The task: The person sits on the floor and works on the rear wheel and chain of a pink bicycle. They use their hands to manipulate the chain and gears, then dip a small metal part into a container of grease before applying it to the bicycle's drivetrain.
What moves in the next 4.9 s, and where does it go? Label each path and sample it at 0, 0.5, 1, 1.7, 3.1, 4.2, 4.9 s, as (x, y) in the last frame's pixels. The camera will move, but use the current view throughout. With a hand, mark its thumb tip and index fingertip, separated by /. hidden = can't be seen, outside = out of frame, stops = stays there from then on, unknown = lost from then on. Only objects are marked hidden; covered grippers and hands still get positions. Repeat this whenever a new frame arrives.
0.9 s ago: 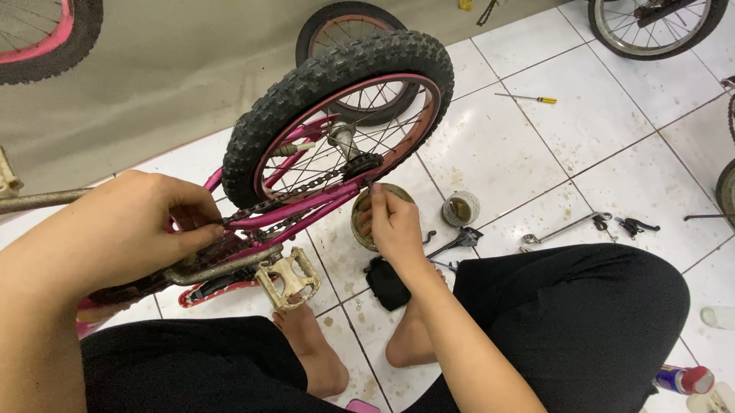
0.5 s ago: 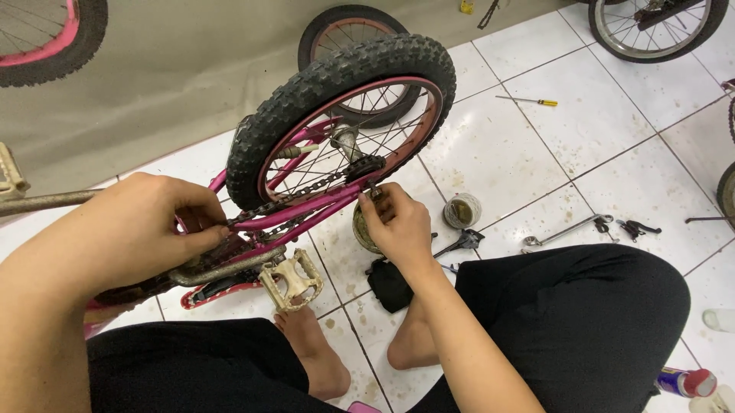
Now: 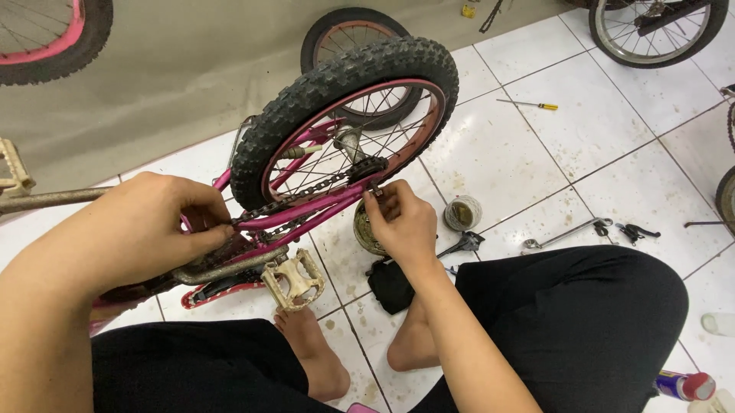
right hand: (369, 197)/(383, 200) (366, 195)/(379, 205) (367, 194)/(379, 198) (371, 191)/(376, 195) (383, 185)/(370, 209) (364, 197)/(374, 195) (378, 183)/(364, 215)

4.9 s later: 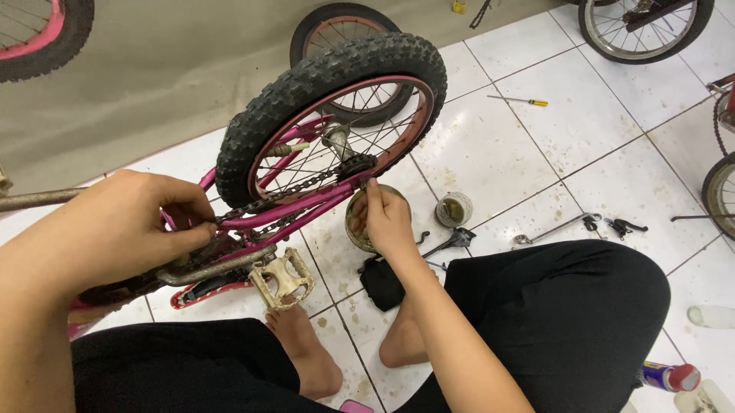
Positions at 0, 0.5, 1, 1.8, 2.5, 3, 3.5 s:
right hand: (372, 182)/(359, 214) (374, 181)/(363, 203) (366, 185)/(361, 194) (366, 189)/(366, 198) (373, 180)/(360, 209) (362, 188)/(365, 193) (360, 185)/(364, 194)

